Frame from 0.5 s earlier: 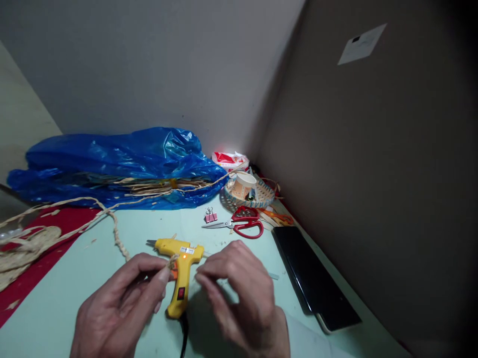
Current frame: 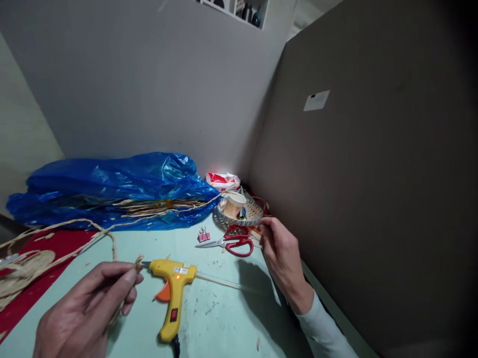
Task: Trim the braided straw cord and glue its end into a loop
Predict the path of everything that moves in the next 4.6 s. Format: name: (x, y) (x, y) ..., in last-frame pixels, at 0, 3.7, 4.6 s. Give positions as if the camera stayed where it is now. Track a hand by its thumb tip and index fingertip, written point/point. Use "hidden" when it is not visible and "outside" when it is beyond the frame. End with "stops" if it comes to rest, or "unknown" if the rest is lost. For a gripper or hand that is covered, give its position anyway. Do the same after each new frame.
braided straw cord: (115, 253) hidden (105, 279)
right hand: (261, 228)/(256, 231) (229, 278)/(232, 287) (183, 274)/(181, 269)

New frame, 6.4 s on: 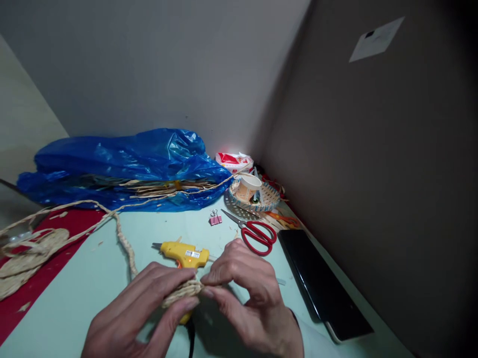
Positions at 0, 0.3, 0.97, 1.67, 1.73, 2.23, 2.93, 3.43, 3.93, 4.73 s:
braided straw cord: (183, 291) (190, 277) (191, 269) (194, 278) (194, 278) (199, 289) (187, 269) (182, 267) (189, 293) (185, 263)
left hand: (185, 293)/(187, 272) (180, 289)/(189, 272) (171, 282)/(182, 266) (182, 289)/(195, 269) (178, 286)/(194, 272) (170, 295)/(193, 287) (189, 271)/(192, 268) (187, 273)/(194, 252) (196, 286)/(202, 275) (182, 260)/(182, 246)
right hand: (207, 288)/(205, 295) (214, 272)/(212, 281) (217, 266)/(210, 265) (215, 274)/(212, 275) (214, 278)/(210, 276) (197, 295)/(197, 287) (208, 287)/(196, 282) (198, 286)/(184, 262) (148, 243)/(155, 241) (232, 229)/(231, 220)

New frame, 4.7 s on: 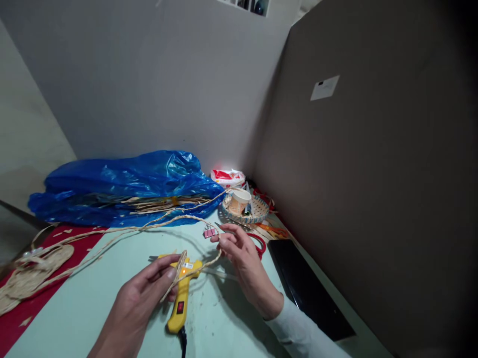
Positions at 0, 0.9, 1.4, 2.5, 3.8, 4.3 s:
braided straw cord: (180, 271) (155, 256) (162, 256) (157, 252) (140, 240) (184, 265)
yellow hot glue gun: (185, 277) (185, 277) (185, 277) (178, 281) (205, 245) (217, 222)
left hand: (177, 267)/(178, 257) (154, 262)/(147, 250) (159, 266)/(157, 249) (142, 257)/(145, 244) (129, 259)/(126, 247) (180, 282)/(180, 255)
right hand: (221, 238)/(221, 231) (208, 276)/(210, 278) (172, 312)/(169, 294) (191, 305)/(195, 293) (202, 269)/(202, 262) (186, 251)/(206, 235)

